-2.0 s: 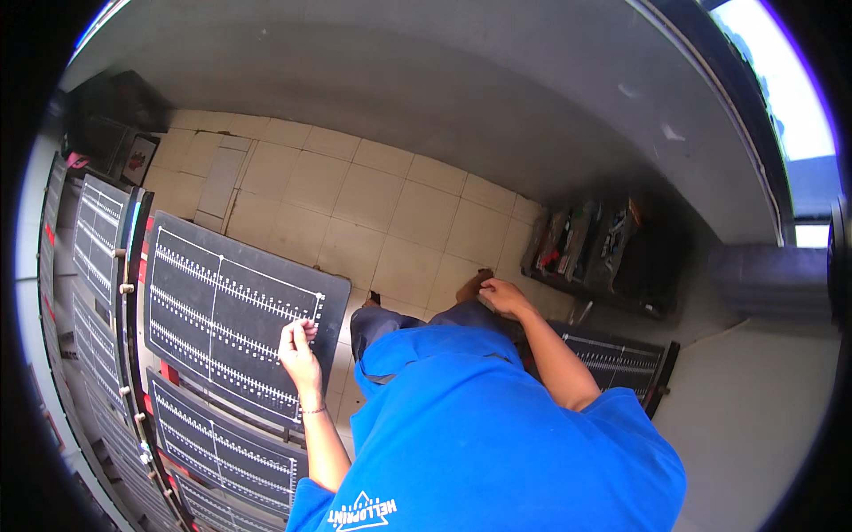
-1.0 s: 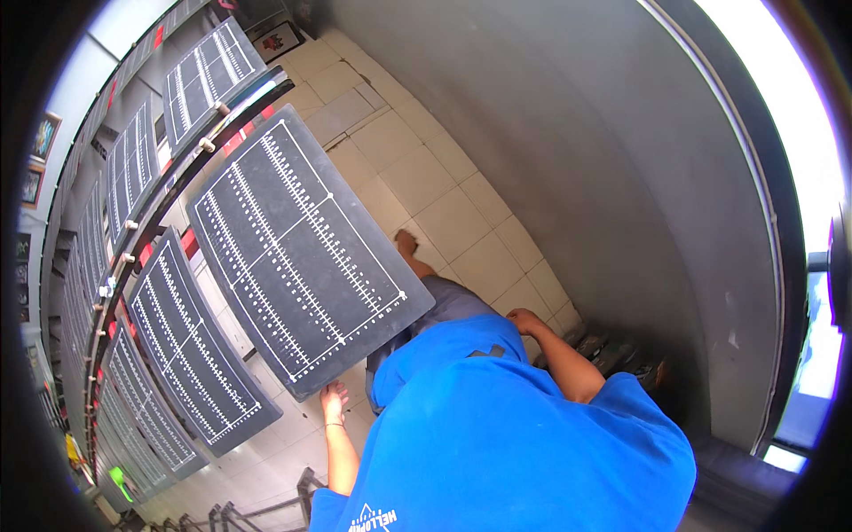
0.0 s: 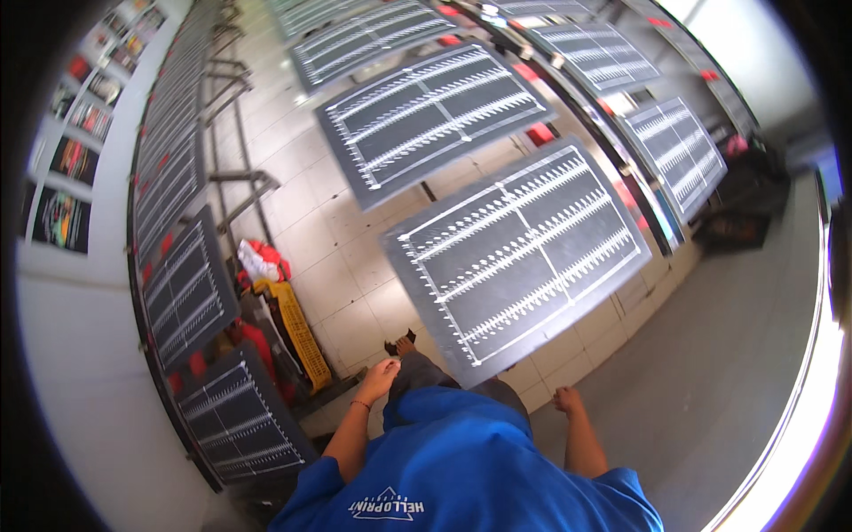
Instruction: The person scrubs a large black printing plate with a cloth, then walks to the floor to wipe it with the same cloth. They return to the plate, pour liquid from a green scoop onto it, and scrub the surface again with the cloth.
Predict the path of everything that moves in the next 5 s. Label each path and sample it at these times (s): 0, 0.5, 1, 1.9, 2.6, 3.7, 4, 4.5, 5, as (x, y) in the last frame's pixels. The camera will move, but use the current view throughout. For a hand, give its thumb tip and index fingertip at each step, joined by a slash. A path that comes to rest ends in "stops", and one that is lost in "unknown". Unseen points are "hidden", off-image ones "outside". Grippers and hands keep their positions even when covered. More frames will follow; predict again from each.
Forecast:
left hand: (396, 363)/(396, 364) (345, 364)/(352, 369) (309, 362)/(317, 361) (250, 238)/(256, 240) (229, 129)/(233, 131) (221, 81)/(224, 84) (221, 64)/(224, 67) (216, 61)/(218, 64) (213, 47)/(215, 49)
right hand: (555, 387)/(553, 389) (495, 393)/(498, 392) (470, 372)/(474, 369) (429, 253)/(434, 256) (304, 120)/(310, 120) (268, 53)/(274, 54) (268, 47)/(274, 48) (259, 29)/(263, 30) (259, 33)/(265, 34)

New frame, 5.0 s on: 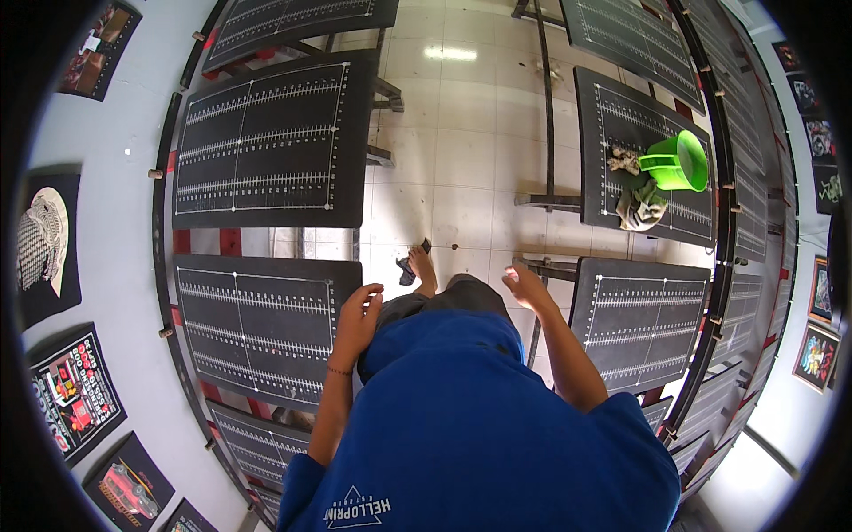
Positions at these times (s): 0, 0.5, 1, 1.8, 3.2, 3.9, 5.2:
grey-green cloth: (642, 206) (642, 206) (642, 206) (642, 206) (650, 202) (569, 145) (733, 230)
left hand: (379, 296)/(381, 289) (392, 261)/(395, 256) (395, 276)/(398, 272) (383, 283)/(386, 281) (548, 151)/(548, 152) (556, 131)/(551, 143) (472, 60)/(477, 57)
right hand: (502, 278)/(507, 272) (508, 277)/(512, 272) (513, 247)/(509, 244) (497, 228)/(495, 225) (635, 205)/(646, 204) (571, 154)/(564, 144) (741, 230)/(730, 238)

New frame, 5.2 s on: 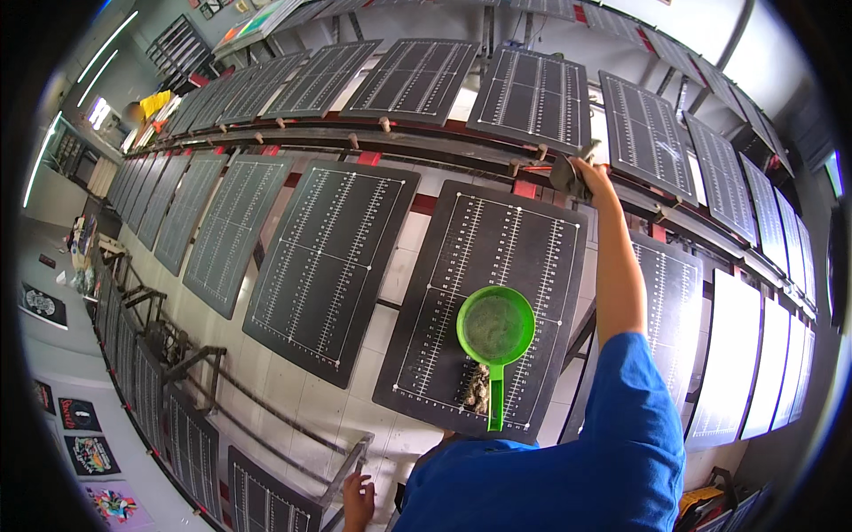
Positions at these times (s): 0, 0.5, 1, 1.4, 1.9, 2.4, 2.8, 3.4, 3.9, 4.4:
green plastic scoop: (495, 329) (495, 329) (488, 320) (420, 324) (356, 288) (328, 296) (340, 289) (338, 295) (288, 289) (286, 295)
small brown scrubbing rag: (477, 388) (477, 388) (512, 385) (490, 386) (345, 285) (337, 276) (352, 268) (353, 267) (461, 350) (464, 321)
left hand: (366, 479)/(362, 472) (435, 408)/(440, 397) (493, 383)/(487, 392) (391, 376)/(383, 378) (329, 353)/(324, 352) (302, 350)/(295, 355) (308, 347)/(301, 353) (312, 350)/(306, 356) (285, 343)/(284, 347) (255, 371)/(269, 383)
right hand: (573, 155)/(578, 164) (548, 197)/(556, 188) (512, 384)/(529, 372) (495, 371)/(504, 362) (351, 300)/(359, 287) (321, 300)/(330, 295) (330, 292)/(340, 286) (355, 273)/(361, 266) (462, 362)/(483, 340) (458, 331)/(482, 310)

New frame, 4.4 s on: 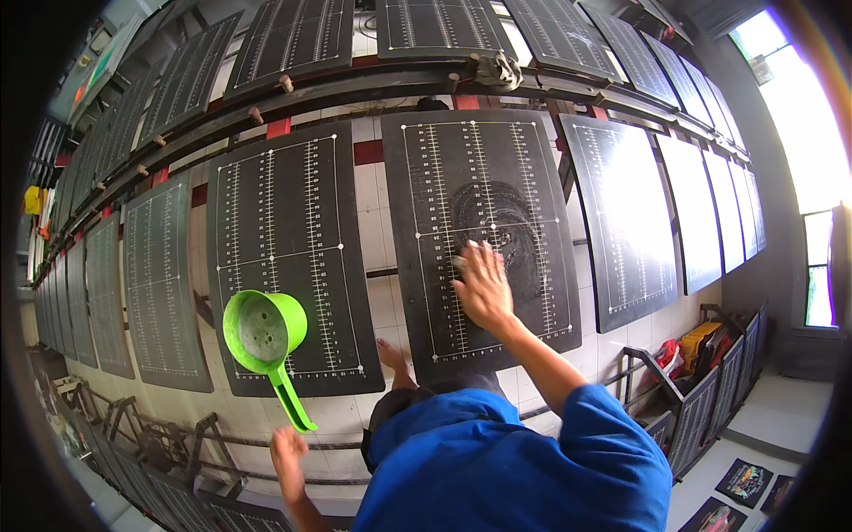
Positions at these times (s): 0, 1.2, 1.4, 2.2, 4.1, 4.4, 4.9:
small brown scrubbing rag: (471, 259) (418, 114) (496, 110) (559, 226) (395, 171) (517, 116) (566, 317)
left hand: (280, 436)/(299, 437) (365, 499)/(368, 499) (363, 502)/(366, 500) (337, 431)/(343, 434) (270, 391)/(253, 397) (272, 412)/(257, 402) (276, 407)/(267, 397)
right hand: (461, 273)/(474, 241) (411, 123)/(419, 101) (489, 116)/(500, 100) (553, 235)/(558, 217) (387, 182)/(390, 155) (511, 118)/(522, 102) (563, 324)/(576, 303)

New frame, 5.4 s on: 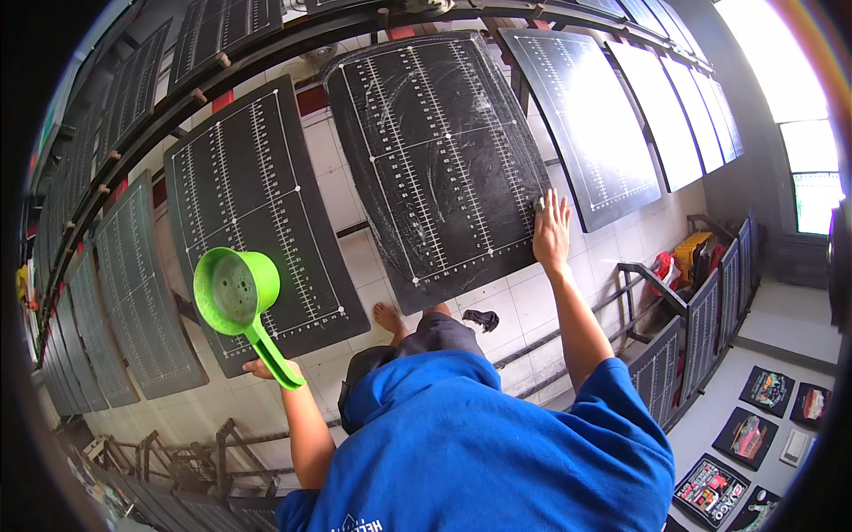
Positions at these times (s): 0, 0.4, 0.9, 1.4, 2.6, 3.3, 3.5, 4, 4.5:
small brown scrubbing rag: (543, 209) (512, 217) (472, 201) (369, 197) (532, 181) (431, 121) (416, 232) (355, 140) (426, 38)
left hand: (245, 363)/(256, 353) (242, 364)/(253, 363) (246, 371)/(246, 369) (265, 360)/(251, 368) (271, 362)/(257, 360) (266, 375)/(254, 367) (275, 387)/(262, 379) (265, 379)/(246, 379) (265, 375)/(260, 375)
right hand: (540, 213)/(550, 192) (507, 230)/(513, 204) (470, 216)/(476, 186) (360, 210)/(359, 177) (516, 189)/(531, 176) (424, 137)/(446, 115) (421, 232)/(428, 198) (357, 151)/(361, 119) (415, 44)/(436, 28)

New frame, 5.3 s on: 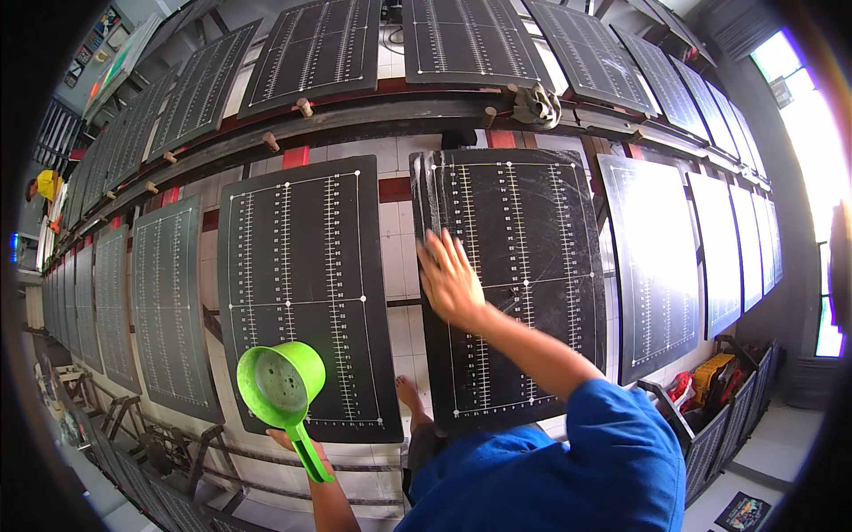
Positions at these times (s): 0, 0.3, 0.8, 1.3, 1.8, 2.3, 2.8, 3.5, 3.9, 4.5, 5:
small brown scrubbing rag: (434, 255) (464, 149) (584, 247) (471, 367) (527, 377) (479, 372) (449, 374) (428, 225) (455, 376) (468, 294) (496, 171)
left hand: (278, 422)/(275, 413) (288, 424)/(267, 422) (279, 418)/(261, 416) (265, 404)/(279, 397) (266, 408)/(281, 404) (266, 407)/(282, 401) (268, 408)/(278, 401) (271, 414)/(282, 402) (286, 406)/(280, 404) (284, 410)/(275, 409) (287, 419)/(265, 415)
right hand: (428, 271)/(425, 241) (464, 164)/(467, 141) (579, 263)/(591, 241) (485, 382)/(497, 357) (526, 393)/(545, 373) (484, 389)/(499, 366) (447, 384)/(459, 356) (429, 243)/(440, 212) (451, 387)/(456, 356) (464, 314)/(476, 283) (490, 189)/(505, 165)

